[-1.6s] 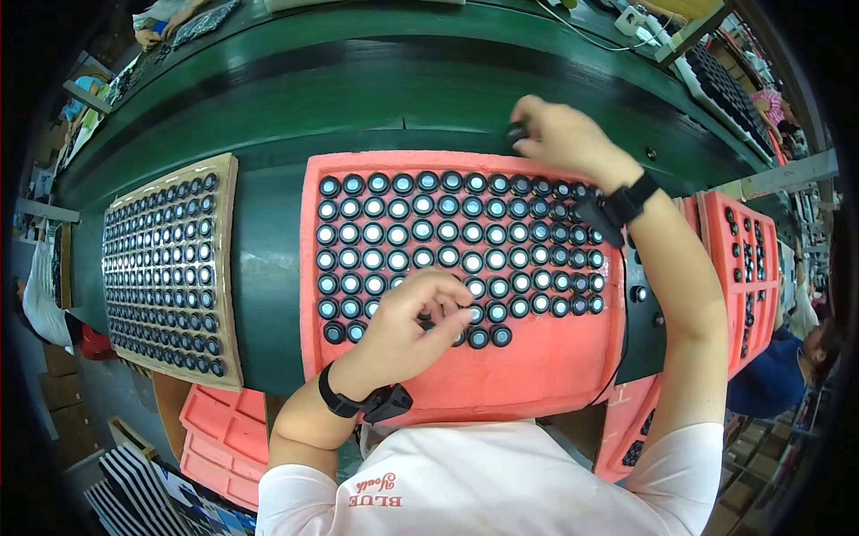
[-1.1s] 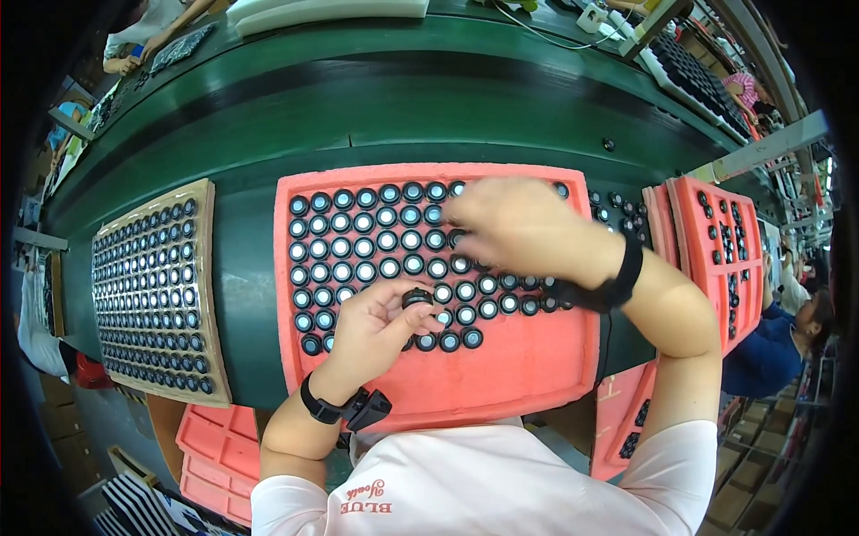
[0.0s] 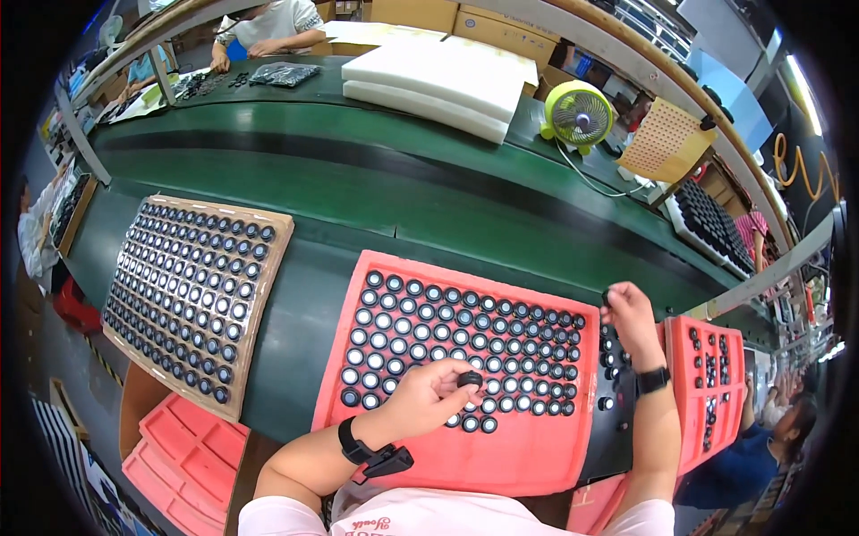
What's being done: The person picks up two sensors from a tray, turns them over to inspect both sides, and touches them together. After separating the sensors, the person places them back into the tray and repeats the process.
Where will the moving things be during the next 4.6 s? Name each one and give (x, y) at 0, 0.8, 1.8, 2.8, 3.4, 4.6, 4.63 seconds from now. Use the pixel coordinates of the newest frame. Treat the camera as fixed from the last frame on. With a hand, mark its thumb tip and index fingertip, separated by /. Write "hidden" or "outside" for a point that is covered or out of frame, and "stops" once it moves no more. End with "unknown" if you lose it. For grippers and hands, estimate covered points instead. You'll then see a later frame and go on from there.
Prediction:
round black sensor: (470, 381) (465, 372) (478, 395) (475, 400) (470, 400) (484, 398) (487, 400)
round black sensor: (608, 297) (515, 388) (520, 391) (518, 396) (513, 399) (539, 388) (544, 391)
left hand: (469, 394)/(479, 377) (465, 381)/(472, 363) (468, 409)/(485, 377) (471, 407)/(482, 386) (467, 409)/(481, 391) (478, 407)/(491, 389) (480, 410)/(493, 392)
right hand: (611, 294)/(607, 291) (501, 392)/(511, 372) (497, 415)/(512, 392) (500, 411)/(507, 391) (495, 413)/(496, 393) (523, 401)/(530, 382) (527, 404)/(535, 385)

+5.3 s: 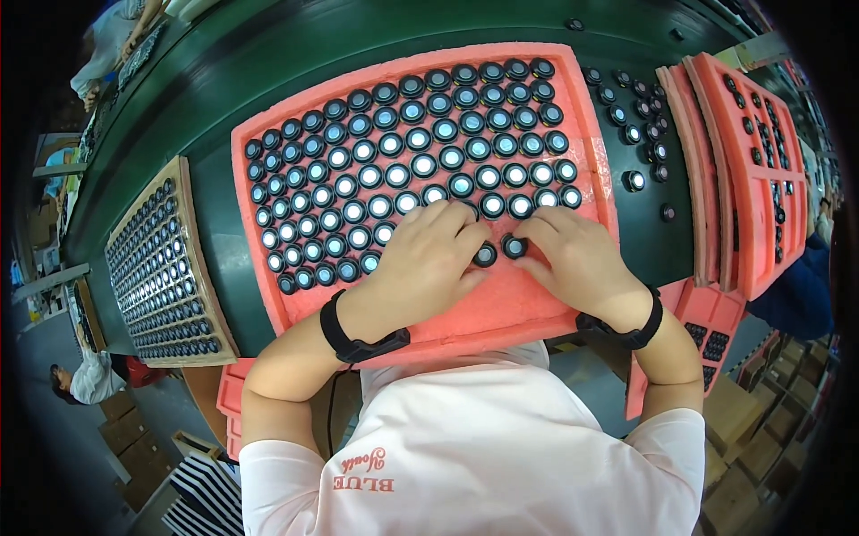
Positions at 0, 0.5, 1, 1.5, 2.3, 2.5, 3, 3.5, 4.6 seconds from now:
round black sensor: (574, 24) (574, 24) (574, 24) outside (402, 235) (414, 234) (424, 235) (409, 236) (412, 236)
left hand: (477, 263)/(484, 242) (466, 298)/(472, 282) outside outside (318, 250)/(305, 249) (354, 234)/(342, 226) (425, 261)/(409, 210) (423, 262)/(407, 206) (415, 256)/(407, 218)
right hand: (525, 256)/(523, 234) (532, 228)/(535, 205) (561, 22)/(575, 20) (524, 7)/outside (418, 255)/(402, 220) (427, 253)/(413, 218) (433, 244)/(413, 225) (445, 221)/(422, 204) (437, 246)/(420, 215)

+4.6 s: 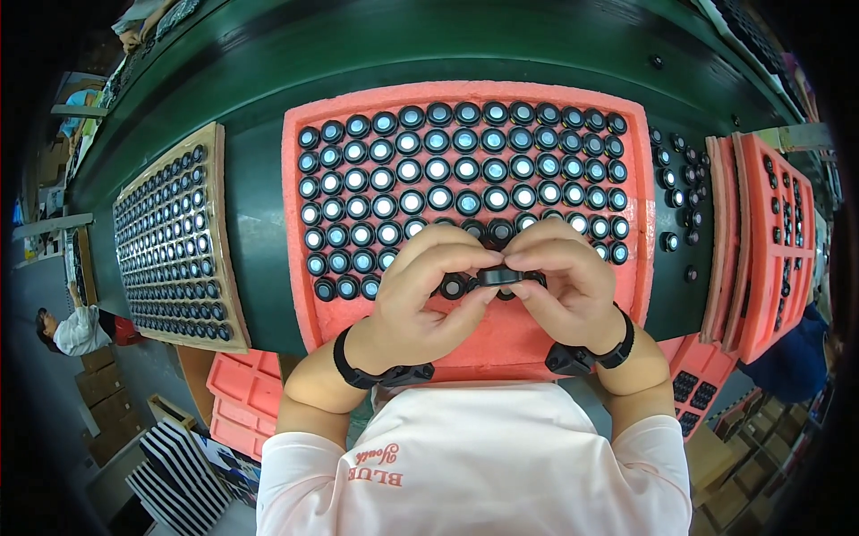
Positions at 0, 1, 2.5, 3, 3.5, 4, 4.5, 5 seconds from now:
round black sensor: (499, 277) (500, 281) (500, 278) (545, 273) (587, 284) stops
round black sensor: (656, 62) (656, 62) (656, 62) (656, 62) (656, 62) (656, 62) (656, 62) (514, 21)
round black sensor: (735, 121) (735, 121) (735, 121) (735, 121) (735, 121) (735, 121) (735, 121) (687, 65)
left hand: (487, 291)/(492, 256) (485, 289)/(500, 260) (495, 281)/(495, 267) (499, 272)/(503, 258) (498, 270)/(506, 263) (508, 276)/(516, 268) (500, 40)/(482, 51) (504, 27)/(497, 14)
right hand: (510, 286)/(507, 257) (506, 294)/(512, 269) (491, 280)/(493, 258) (543, 280)/(548, 255) (593, 298)/(596, 286) (590, 296)/(593, 282) (690, 127)/(692, 117) (660, 85)/(650, 69)

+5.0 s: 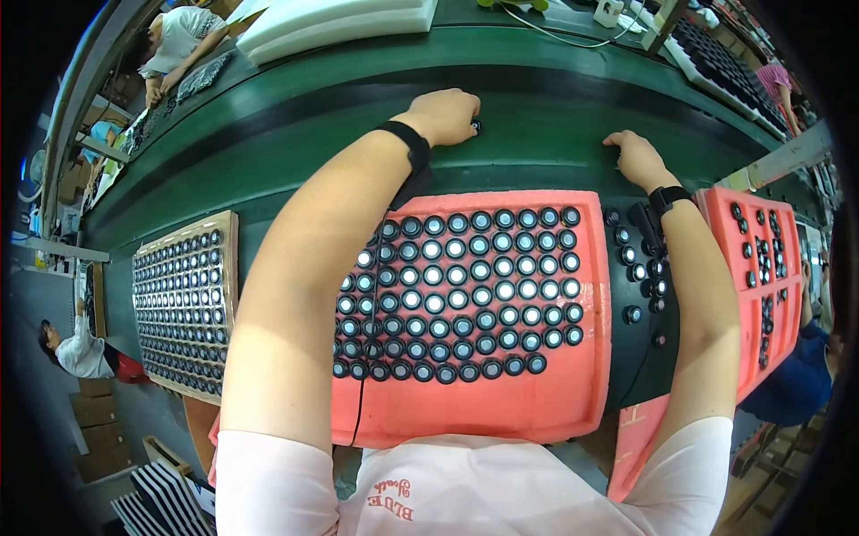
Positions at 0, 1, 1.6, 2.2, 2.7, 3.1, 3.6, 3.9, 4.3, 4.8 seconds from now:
round black sensor: (475, 127) (350, 349) (401, 358) (407, 358) (412, 358) (413, 359) (414, 366) (414, 363) (413, 354) (416, 352)
round black sensor: (617, 153) (305, 534) (432, 371) (436, 360) (435, 361) (437, 362) (441, 368) (445, 365) stops
left hand: (471, 129)/(465, 116) (397, 320)/(401, 294) (419, 355)/(420, 335) (421, 371)/(412, 335) (422, 373)/(412, 339) (427, 377)/(417, 349) (424, 370)/(426, 350) (425, 374)/(423, 349) (425, 369)/(425, 343) (427, 366)/(427, 342)
right hand: (623, 157)/(612, 142) (497, 391)/(497, 339) (465, 352)/(460, 333) (461, 367)/(460, 344) (458, 368)/(459, 345) (455, 379)/(460, 353) (456, 375)/(454, 350) (459, 372)/(455, 347) (453, 375)/(447, 348) (454, 376)/(447, 355)

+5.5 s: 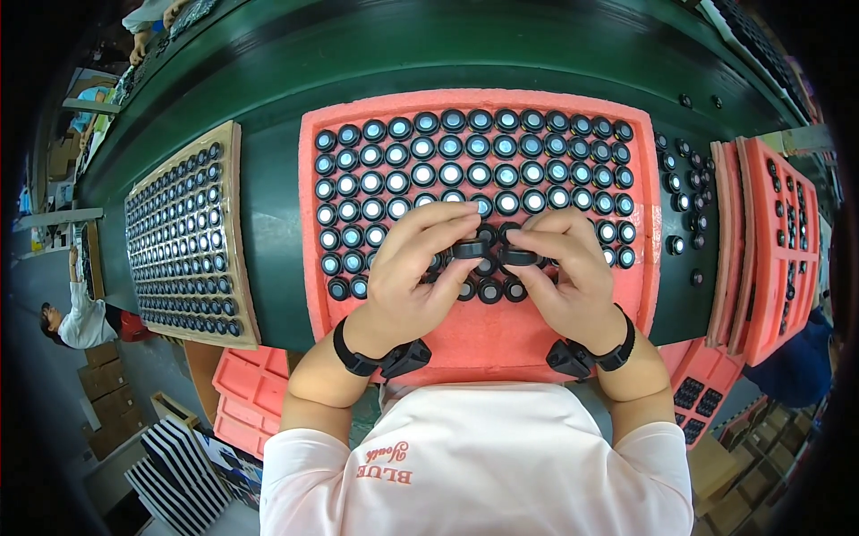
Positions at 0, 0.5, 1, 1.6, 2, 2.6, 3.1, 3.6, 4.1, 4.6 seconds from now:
round black sensor: (470, 249) (520, 264) (610, 295) (608, 283) (611, 286) (611, 286) (611, 286) (611, 286) (611, 286) hidden
round black sensor: (519, 256) (615, 240) (634, 293) (628, 281) stops
round black sensor: (685, 100) (685, 100) (685, 100) (685, 100) (685, 100) (631, 66) (656, 144) (532, 339) (511, 264) (507, 258)
left hand: (473, 257)/(473, 222) (519, 275)/(528, 244) (606, 298)/(612, 288) (599, 291)/(610, 274) (593, 332)/(607, 312) (317, 333)/(313, 323) (378, 306)/(380, 297) (462, 273)/(465, 262) (501, 293)/(500, 250) (498, 294)/(501, 244)
right hand: (513, 266)/(514, 238) (603, 249)/(609, 222) (638, 297)/(641, 282) (628, 295)/(637, 269) (671, 178)/(677, 156) (624, 72)/(628, 63) (638, 141)/(639, 116) (516, 295)/(525, 270) (512, 271)/(512, 259) (524, 268)/(524, 238)

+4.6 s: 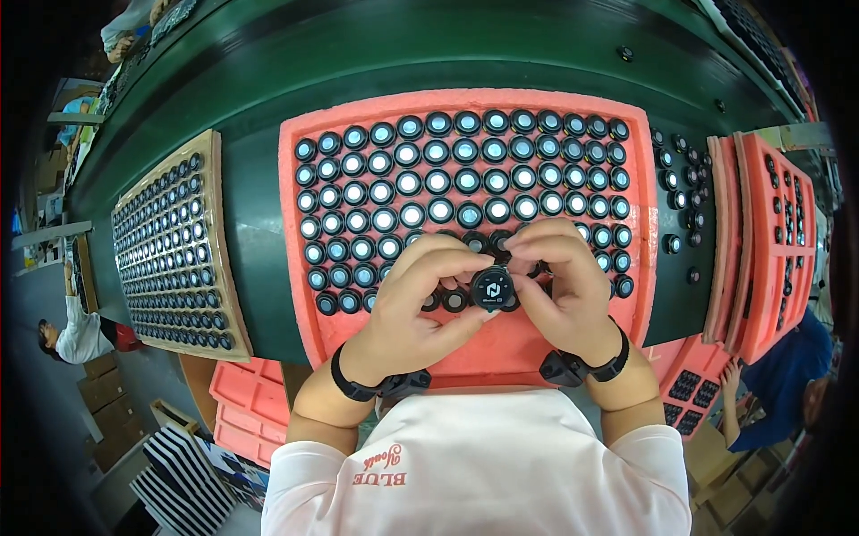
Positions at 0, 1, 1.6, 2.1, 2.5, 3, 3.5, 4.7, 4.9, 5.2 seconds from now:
round black sensor: (493, 288) (506, 294) (499, 299) (495, 301) (495, 298) (515, 295) (504, 303) (334, 327) stops
left hand: (487, 307)/(489, 258) (488, 308)/(495, 263) (484, 304)/(491, 273) (486, 307)/(488, 279) (481, 305)/(485, 280) (483, 297)/(491, 282) (490, 299)/(492, 280) (339, 338)/(327, 317) (318, 303)/(303, 282) (337, 103)/(326, 85)
right hand: (514, 278)/(513, 250) (516, 285)/(507, 260) (505, 306)/(499, 277) (505, 306)/(502, 287) (500, 307)/(500, 278) (500, 296)/(508, 275) (495, 300)/(493, 282) (559, 312)/(558, 300) (620, 217)/(621, 206) (640, 92)/(642, 87)

